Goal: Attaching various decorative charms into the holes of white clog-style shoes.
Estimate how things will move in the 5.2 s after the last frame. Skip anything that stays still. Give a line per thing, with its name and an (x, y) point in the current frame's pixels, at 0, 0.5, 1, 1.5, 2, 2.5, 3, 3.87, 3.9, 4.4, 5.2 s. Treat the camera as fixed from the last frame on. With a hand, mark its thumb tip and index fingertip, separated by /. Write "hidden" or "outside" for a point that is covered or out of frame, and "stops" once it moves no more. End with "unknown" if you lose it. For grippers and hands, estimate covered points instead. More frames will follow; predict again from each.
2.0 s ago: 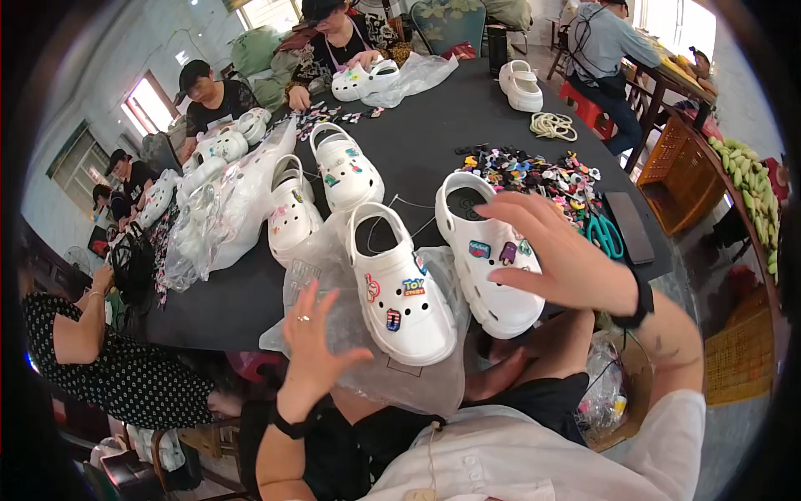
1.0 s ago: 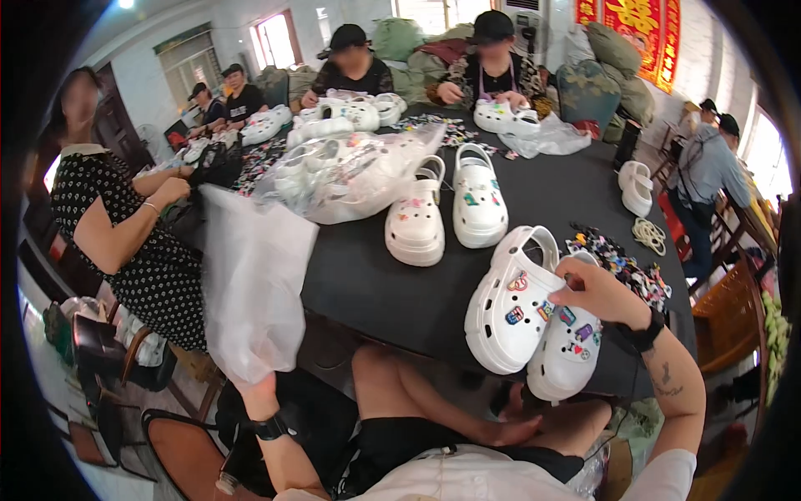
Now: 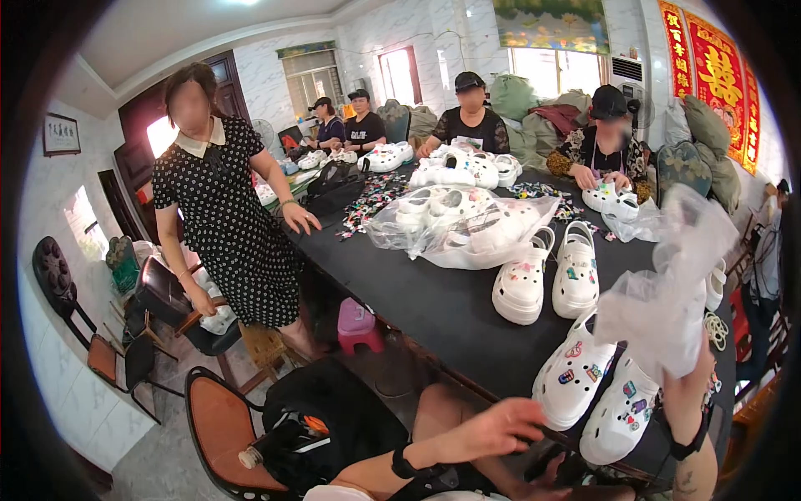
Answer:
white clog with purple and heart charms: (622, 407) (622, 407) (622, 407) (622, 407) (622, 407) (622, 407) (622, 407) (576, 386) (574, 386) (569, 388) (671, 389)
translucent plastic bag: (663, 288) (551, 426) (560, 461) (545, 444) (574, 426) (592, 424) (648, 351) (647, 365) (647, 364) hidden hidden
left hand: (511, 443)/(538, 402) (533, 409)/(558, 403) (563, 446)/(582, 410) (562, 452)/(583, 399) (582, 423)/(563, 421) (574, 457)/(598, 406) (577, 464)/(597, 429) (590, 452)/(591, 418) (590, 452)/(590, 417) (586, 457)/(587, 423) (575, 456)/(581, 423)
right hand: (661, 360)/(675, 337) outside/(529, 477) (566, 471)/(567, 448) (550, 477)/(562, 463) (554, 482)/(598, 392) (581, 456)/(598, 419) (657, 347)/(659, 338) (633, 397)/(649, 355) (633, 396)/(648, 356) (642, 381)/(657, 349) (614, 398)/(624, 400)

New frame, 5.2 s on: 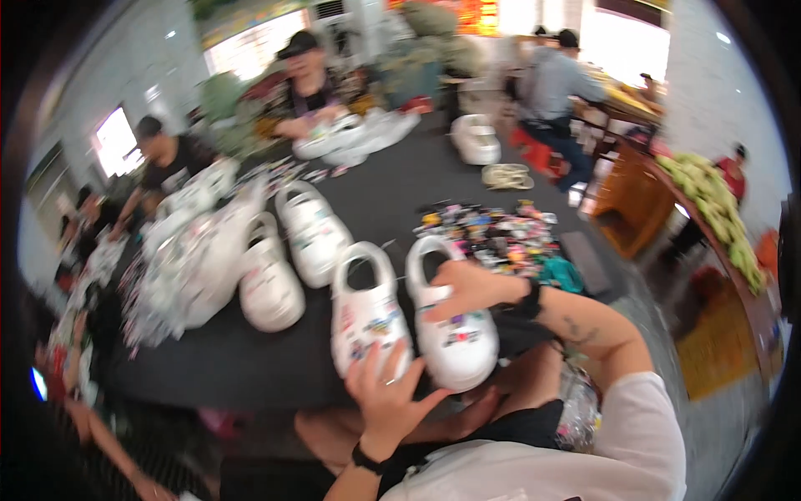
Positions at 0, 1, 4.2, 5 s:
white clog with Toy Story charm: (369, 313) (366, 309) (132, 351) (132, 351)
white clog with purple and heart charms: (453, 319) (403, 384) (161, 340) (161, 340)
left hand: (446, 391)/(420, 364) (448, 384)/(443, 344) outside (277, 230)/(265, 223)
right hand: (429, 322)/(446, 311) (453, 415)/(498, 328) (435, 340)/(434, 317) (412, 336)/(419, 319)

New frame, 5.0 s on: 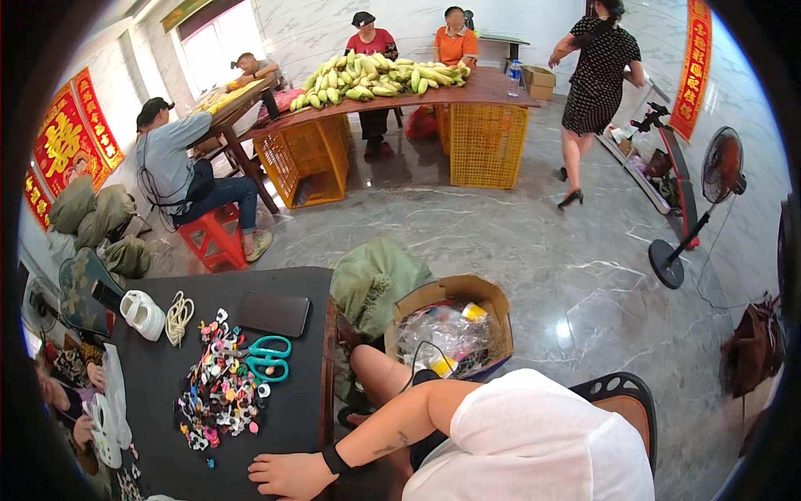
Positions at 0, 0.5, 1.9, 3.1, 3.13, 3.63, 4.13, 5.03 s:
white clog with dinosaur charm: hidden hidden (225, 500) outside outside outside outside outside
right hand: (282, 500)/(269, 487) (277, 499)/(268, 486) (286, 498)/(278, 486) (302, 484)/(260, 489) (304, 484)/(263, 493) outside outside (286, 446)/(254, 413)

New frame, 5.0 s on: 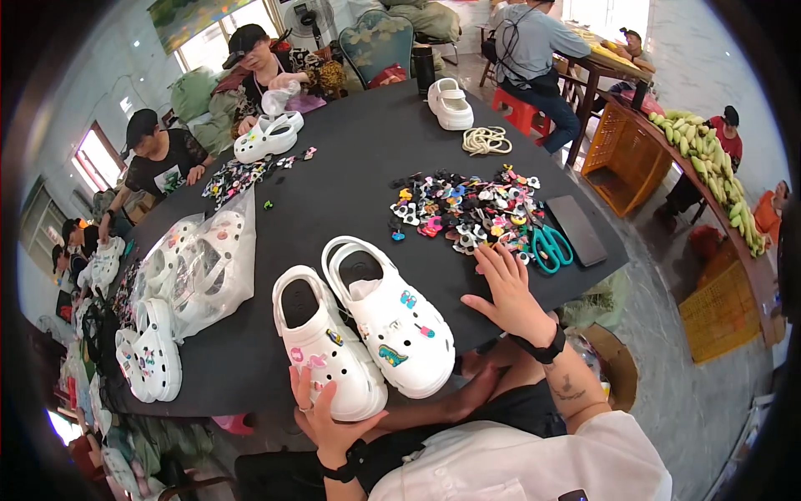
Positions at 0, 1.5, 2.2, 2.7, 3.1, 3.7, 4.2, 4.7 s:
pink flamingo charm: hidden (485, 293) (474, 234) (478, 268) (475, 294) (445, 310) (422, 338) (410, 341)
right hand: (466, 300)/(480, 255) (489, 295)/(488, 286) (482, 240)/(478, 232) (481, 280)/(475, 270) (474, 307)/(469, 291) (445, 318)/(433, 310) (430, 339)/(425, 332) (416, 347)/(412, 335)

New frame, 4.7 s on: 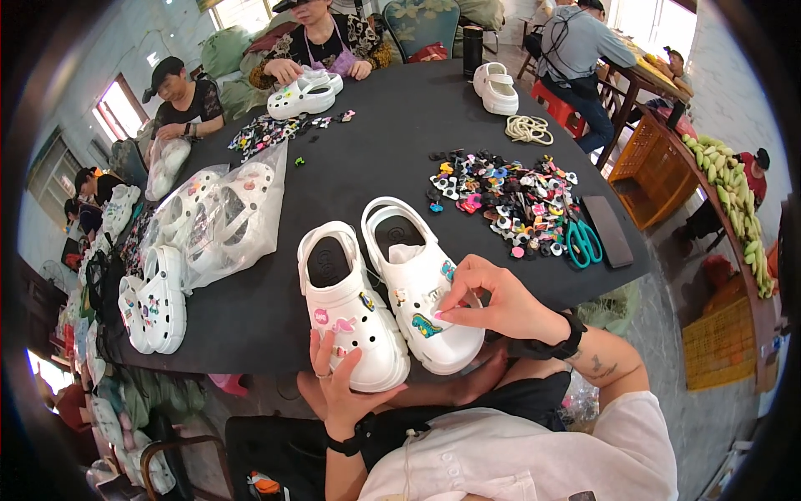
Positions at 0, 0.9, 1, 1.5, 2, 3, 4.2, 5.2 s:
white clog with round pink charm: (350, 307) (352, 309) (352, 308) (354, 312) (354, 311) (349, 310) (348, 310) (381, 297)
white clog with dinosaur charm: (423, 288) (424, 289) (425, 288) (425, 288) (427, 289) (424, 289) (420, 291) (460, 286)
pink flamingo charm: (442, 314) (443, 314) (443, 314) (445, 318) (452, 320) (440, 313) (434, 316) (477, 312)
right hand: (448, 321)/(445, 308) (442, 311)/(446, 255) (441, 312)/(444, 255) (439, 316)/(447, 254) (454, 312)/(455, 263) (456, 351)/(456, 265) (442, 388)/(466, 291) (517, 236)/(502, 214)

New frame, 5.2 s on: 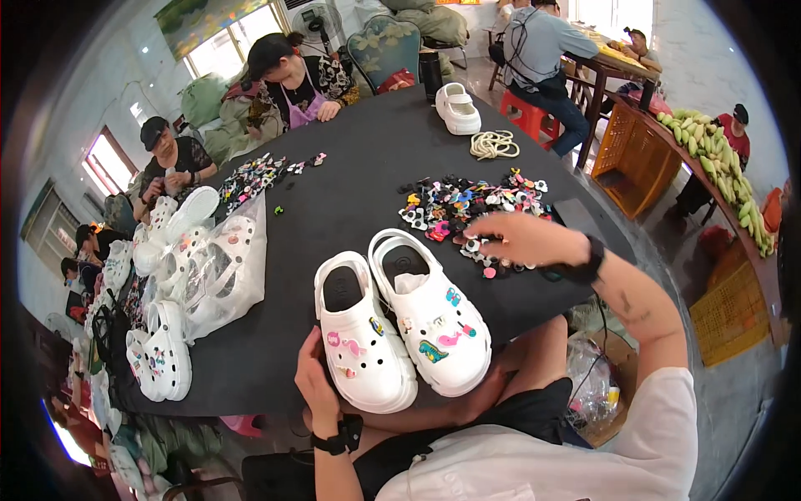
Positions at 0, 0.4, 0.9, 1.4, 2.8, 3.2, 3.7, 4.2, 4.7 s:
green striped charm: hidden hidden hidden hidden hidden hidden (424, 258) (442, 352) (415, 411)
right hand: (483, 258)/(467, 238) (454, 207)/(446, 197) (461, 206)/(444, 197) (465, 218)/(443, 204) (430, 217)/(413, 206) (430, 218)/(424, 213) (438, 253)/(441, 250) (463, 348)/(453, 345) (444, 411)/(423, 409)

